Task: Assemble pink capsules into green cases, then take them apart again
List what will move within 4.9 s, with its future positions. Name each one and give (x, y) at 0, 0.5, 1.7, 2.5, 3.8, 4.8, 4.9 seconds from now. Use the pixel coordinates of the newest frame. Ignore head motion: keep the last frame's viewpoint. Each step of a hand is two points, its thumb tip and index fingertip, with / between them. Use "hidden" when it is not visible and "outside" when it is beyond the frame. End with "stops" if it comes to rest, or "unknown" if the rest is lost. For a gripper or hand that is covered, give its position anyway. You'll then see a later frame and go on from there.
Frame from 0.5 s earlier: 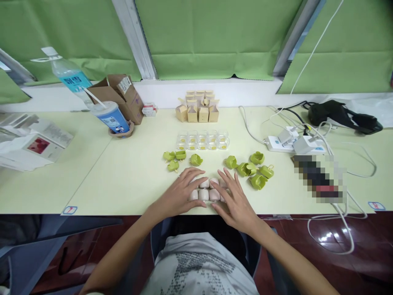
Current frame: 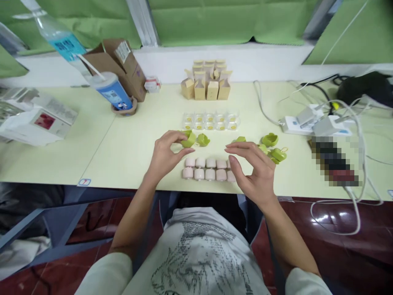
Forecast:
green plastic case: (187, 142) (207, 151) (211, 165) (216, 164) (227, 144) (222, 146) (222, 146)
green plastic case: (174, 135) (174, 135) (174, 135) (174, 135) (174, 135) (202, 148) (204, 152)
left hand: (195, 151)/(188, 145) (213, 168)/(205, 159) (215, 178)/(213, 160) (218, 175)/(219, 157) (178, 151)/(179, 153) (208, 162)/(194, 161) (214, 166)/(199, 165)
right hand: (230, 158)/(222, 151) (218, 159)/(214, 159) (216, 171)/(212, 157) (216, 168)/(214, 159) (225, 147)/(226, 147) (214, 160)/(211, 152) (214, 160)/(212, 154)

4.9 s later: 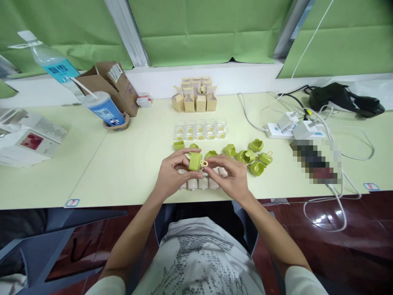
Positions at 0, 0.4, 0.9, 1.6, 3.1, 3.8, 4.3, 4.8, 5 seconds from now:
green plastic case: (195, 161) (199, 162) (200, 162) (203, 165) (209, 151) (224, 149) (220, 155) stops
green plastic case: (179, 145) (179, 145) (179, 145) (179, 145) (179, 145) (180, 145) (177, 145) (200, 157) (201, 160)
left hand: (206, 174)/(191, 174) (208, 177)/(200, 153) (210, 176)/(204, 154) (211, 181)/(208, 156) (195, 160)/(191, 154) (176, 154)/(181, 146) (178, 152)/(178, 140) (204, 169)/(200, 150) (205, 173)/(200, 152)
right hand: (205, 168)/(203, 162) (208, 166)/(205, 164) (206, 167)/(206, 161) (206, 172)/(210, 166) (209, 157)/(206, 142) (224, 154)/(223, 155) (221, 158)/(218, 160) (210, 165)/(203, 161) (211, 167)/(204, 167)

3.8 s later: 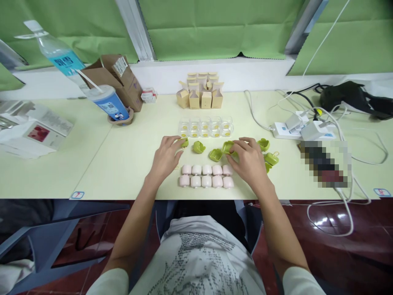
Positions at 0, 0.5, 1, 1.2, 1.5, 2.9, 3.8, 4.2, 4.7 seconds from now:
green plastic case: (184, 143) (180, 142) (205, 155) (206, 159) (207, 160) (214, 167) (213, 159) (228, 143) (227, 140)
left hand: (179, 151)/(185, 143) (182, 149)/(181, 137) (209, 168)/(205, 148) (209, 172)/(205, 150) (211, 174)/(207, 152) (213, 175)/(213, 166) (191, 157)/(186, 157) (169, 165)/(170, 170) (194, 159)/(202, 149)
right hand: (229, 153)/(228, 154) (225, 157)/(222, 158) (214, 163)/(208, 160) (216, 166)/(209, 165) (215, 164)/(212, 166) (212, 175)/(208, 158) (215, 163)/(211, 150) (230, 150)/(228, 138) (230, 148)/(222, 147)

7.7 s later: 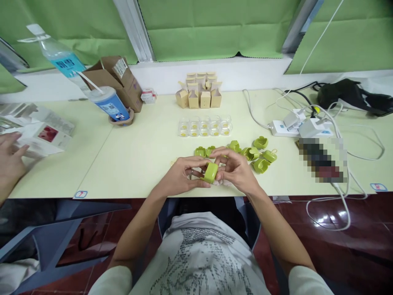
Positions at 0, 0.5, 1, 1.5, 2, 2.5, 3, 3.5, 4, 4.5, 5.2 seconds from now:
green plastic case: (200, 152) (200, 152) (200, 152) (200, 152) (200, 152) (196, 146) (195, 137) stops
green plastic case: (211, 151) (211, 151) (211, 151) (211, 151) (211, 151) (206, 147) (204, 137) stops
green plastic case: hidden hidden hidden hidden (222, 151) hidden hidden hidden (214, 139) stops
green plastic case: (211, 172) (212, 154) (226, 148) (188, 146) (185, 151) hidden hidden hidden (184, 138) stops
left hand: (215, 188)/(216, 169) (210, 163)/(213, 154) (172, 170)/(173, 167) (172, 154)/(175, 153) (188, 155)/(193, 153) (191, 149)/(193, 151) (190, 143)/(193, 144) (190, 142)/(193, 142) (186, 140)/(184, 140) (184, 141)/(184, 140) (187, 141)/(190, 142)
right hand: (212, 177)/(212, 160) (211, 158)/(214, 149) (216, 154)/(223, 153) (186, 156)/(191, 149) (220, 153)/(218, 152) (214, 147)/(213, 153) (212, 141)/(211, 146) (213, 141)/(209, 142) (220, 139)/(213, 137) (221, 141)/(212, 131) (233, 147)/(229, 139)

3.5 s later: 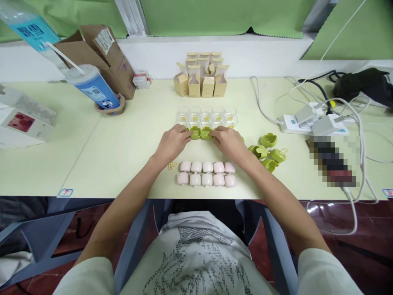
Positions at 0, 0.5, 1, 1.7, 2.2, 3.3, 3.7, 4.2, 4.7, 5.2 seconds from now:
green plastic case: hidden hidden hidden (240, 143) (216, 159) (223, 160) (219, 164) (212, 172) (207, 170) (205, 161)
left hand: (189, 138)/(192, 138) (185, 135)/(183, 135) (183, 136)/(183, 135) (186, 138)/(189, 139) (206, 159)/(210, 157) (208, 159)/(213, 159) (207, 160)/(213, 161) (214, 183)/(210, 159) (212, 184)/(209, 156) (209, 172)/(208, 149)
right hand: (215, 137)/(210, 138) (223, 136)/(215, 132) (225, 137)/(215, 126) (239, 145)/(233, 135) (216, 169)/(213, 148) (224, 164)/(217, 143) (219, 168)/(214, 146) (216, 177)/(214, 157) (212, 177)/(206, 160) (216, 164)/(213, 164)

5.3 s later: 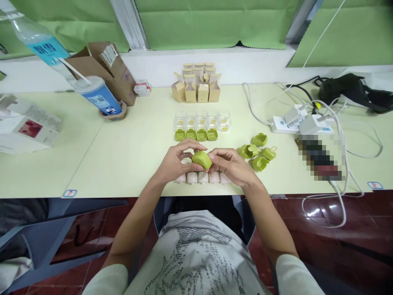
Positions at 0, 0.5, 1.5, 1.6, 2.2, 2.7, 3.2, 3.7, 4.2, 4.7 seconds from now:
green plastic case: (202, 160) (202, 147) (225, 137) (225, 135) stops
green plastic case: (253, 150) (253, 150) hidden hidden hidden hidden (242, 141) (223, 152) (218, 157) (220, 159)
yellow rubber bands: (171, 166) (171, 166) (171, 166) (171, 166) (171, 159) (172, 159) (169, 158) (165, 157) hidden hidden
left hand: (204, 169)/(204, 149) (207, 158)/(198, 137) (169, 158)/(171, 159) (170, 158)/(172, 159) (172, 164)/(176, 152) (171, 160)/(174, 160) (190, 150)/(194, 149) (210, 157)/(214, 151) (206, 158)/(209, 160) (207, 162)/(210, 166)
right hand: (208, 158)/(208, 162) (206, 152)/(205, 151) (231, 140)/(225, 140) (229, 140)/(224, 140) (222, 139)/(218, 136) (243, 140)/(238, 139) (239, 145)/(238, 135) (224, 158)/(221, 143) (217, 167)/(216, 150) (218, 171)/(216, 152)

